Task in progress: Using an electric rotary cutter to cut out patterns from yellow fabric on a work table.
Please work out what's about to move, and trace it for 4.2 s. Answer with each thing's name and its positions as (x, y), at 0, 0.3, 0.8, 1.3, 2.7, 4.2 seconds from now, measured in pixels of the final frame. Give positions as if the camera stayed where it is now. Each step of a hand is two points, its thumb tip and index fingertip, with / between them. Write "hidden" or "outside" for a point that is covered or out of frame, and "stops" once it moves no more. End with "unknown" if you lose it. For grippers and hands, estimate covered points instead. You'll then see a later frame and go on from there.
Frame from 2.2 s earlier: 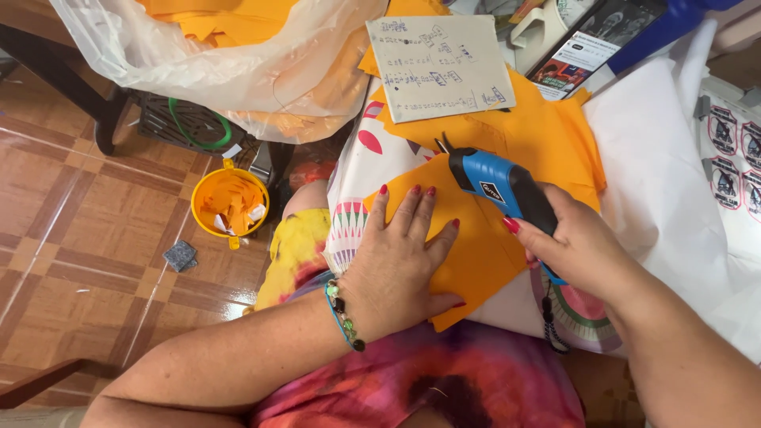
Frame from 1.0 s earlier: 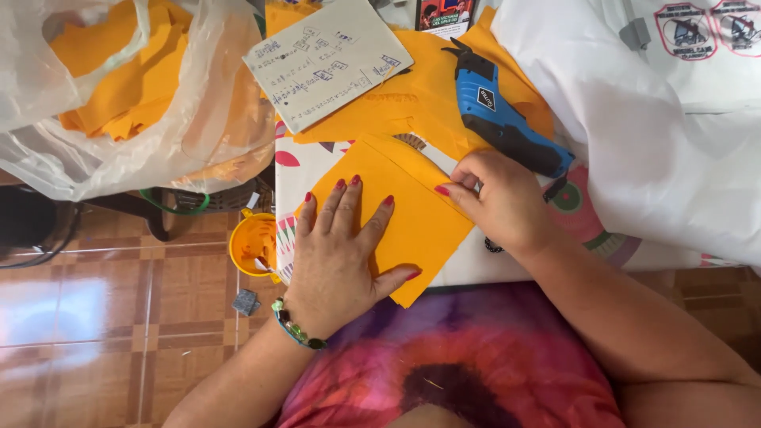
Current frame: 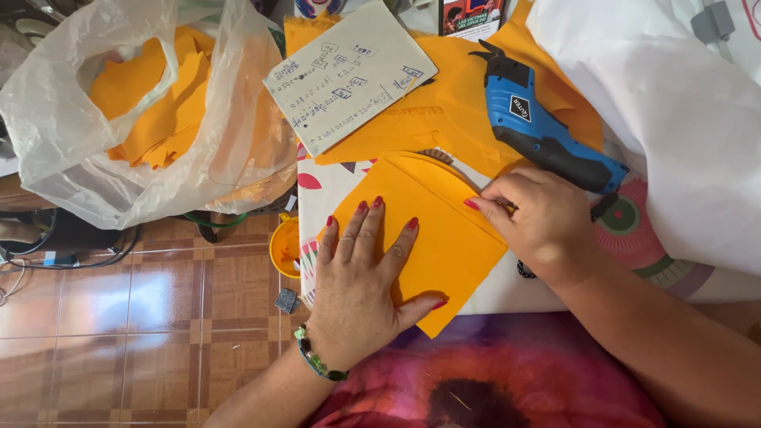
blue and black electric cutter: (537, 128) (537, 128) (533, 129) (561, 142) (633, 301) (618, 302)
yellow fabric strip: (442, 182) (453, 179) (472, 193) stops
right hand: (475, 198)/(490, 200) (481, 192)/(495, 187) (538, 169)/(546, 130) (571, 197)/(574, 144) (668, 358)/(649, 310) (650, 357)/(631, 312)

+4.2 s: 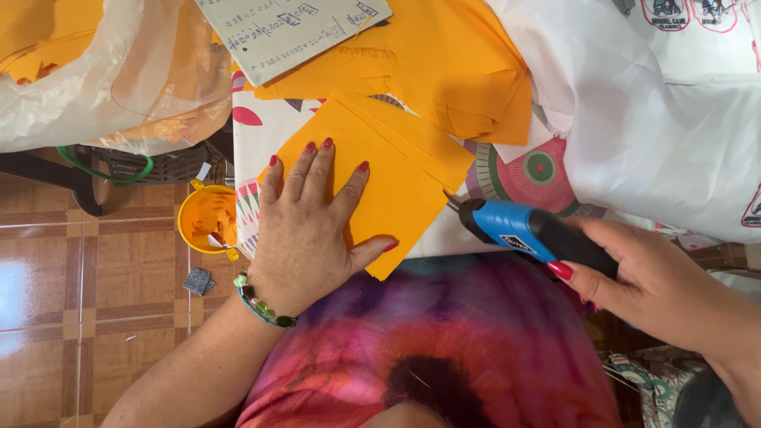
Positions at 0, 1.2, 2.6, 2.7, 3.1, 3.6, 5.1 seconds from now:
blue and black electric cutter: (537, 235) (536, 228) (518, 218) (518, 218) (520, 221) (520, 221) (535, 219)
left hand: (397, 242)/(364, 167) (399, 244)/(338, 157) (388, 232)/(342, 154) (388, 232)/(342, 154) (372, 232)/(330, 152) (368, 231)/(328, 152) (398, 240)/(339, 154)
right hand: (564, 272)/(549, 240) (555, 264)/(546, 242) (531, 255)/(545, 241) (531, 254)/(549, 243) (533, 257)/(550, 246) (535, 257)/(545, 240) (536, 250)/(541, 241)

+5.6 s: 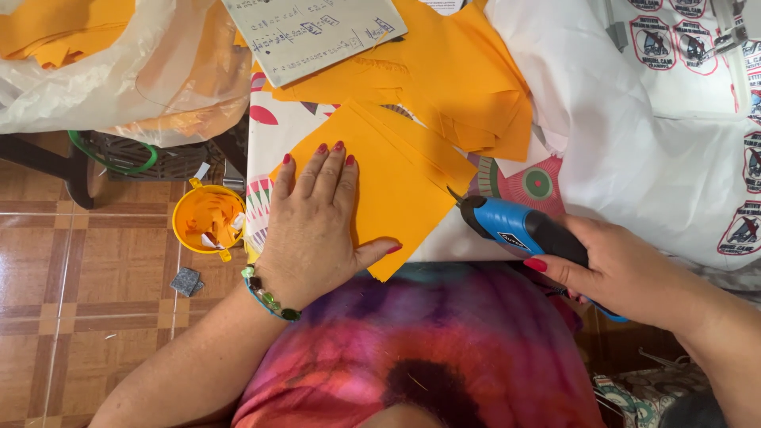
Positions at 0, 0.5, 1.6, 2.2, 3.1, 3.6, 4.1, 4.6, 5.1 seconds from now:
blue and black electric cutter: (531, 234) (531, 229) (511, 216) (494, 201) (445, 150) (415, 123) (416, 124) (443, 92) (456, 92)
right hand: (535, 265)/(545, 260) (535, 261)/(542, 252) (514, 245)/(523, 234) (494, 227)/(506, 215) (447, 176)/(463, 172) (413, 147)/(431, 147) (414, 151)/(429, 134) (436, 137)/(448, 72) (453, 129)/(469, 80)

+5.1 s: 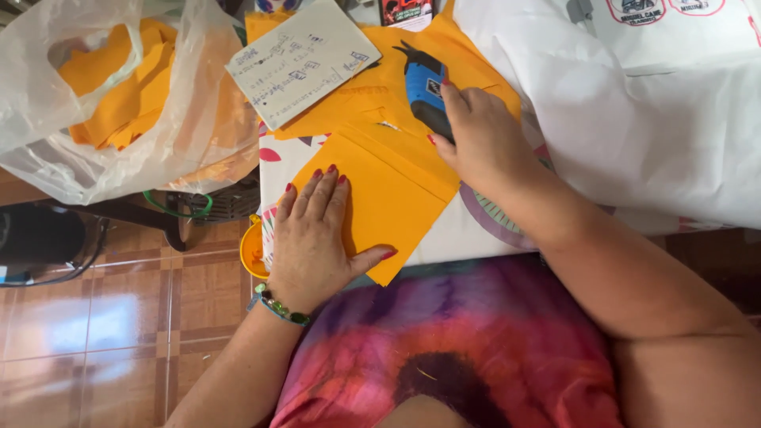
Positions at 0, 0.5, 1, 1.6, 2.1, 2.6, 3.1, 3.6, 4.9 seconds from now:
blue and black electric cutter: (434, 105) (453, 173) (441, 161) (429, 163) (423, 169) (440, 149) (545, 247) (531, 240) (522, 231)
yellow fabric strip: (410, 152) (410, 152) (397, 163) (386, 162) (386, 159) (404, 160) (415, 160) stops
left hand: (394, 253)/(344, 182) (396, 252)/(346, 182) (394, 253)/(346, 183) (395, 255)/(344, 184) (394, 255)/(345, 184) (394, 255)/(345, 184) (394, 255)/(344, 184) (394, 255)/(343, 185) (396, 256)/(371, 193)
right hand: (439, 139)/(443, 92) (461, 211)/(452, 178) (446, 192)/(439, 164) (436, 194)/(428, 170) (431, 200)/(428, 177) (449, 185)/(446, 150) (555, 283)/(550, 251) (547, 272)/(548, 255) (532, 267)/(534, 241)

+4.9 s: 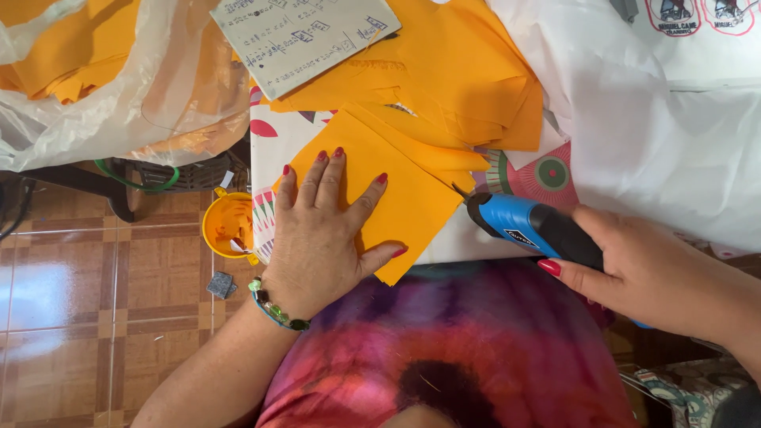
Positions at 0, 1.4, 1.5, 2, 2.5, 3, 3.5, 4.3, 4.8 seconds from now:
blue and black electric cutter: (541, 231) (535, 228) (534, 226) (523, 219) (512, 210) (500, 203) (516, 201) (508, 201) (528, 219)
left hand: (405, 249)/(382, 178) (406, 249)/(379, 179) (405, 249)/(379, 179) (405, 251)/(373, 171) (405, 252)/(360, 169) (404, 252)/(362, 169) (407, 253)/(389, 177) (408, 254)/(417, 194) (407, 259)/(413, 193)
right hand: (550, 269)/(551, 241) (541, 263)/(538, 227) (542, 261)/(534, 225) (534, 255)/(528, 219) (527, 248)/(529, 223) (510, 240)/(512, 208) (529, 239)/(512, 187) (523, 236)/(509, 192) (544, 258)/(533, 211)

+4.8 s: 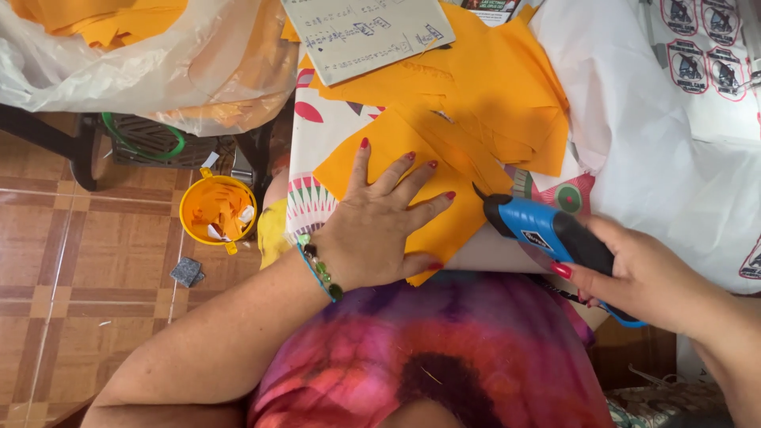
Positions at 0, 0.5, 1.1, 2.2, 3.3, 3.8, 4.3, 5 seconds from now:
blue and black electric cutter: (553, 238) (554, 227) (547, 226) (528, 211) (497, 182) (481, 166) (459, 142) (513, 124)
right hand: (566, 274)/(556, 231) (564, 264)/(556, 235) (560, 262)/(553, 229) (539, 248)/(537, 217) (502, 218)/(510, 197) (486, 198)/(499, 182) (463, 174)/(480, 160) (516, 160)/(526, 116)

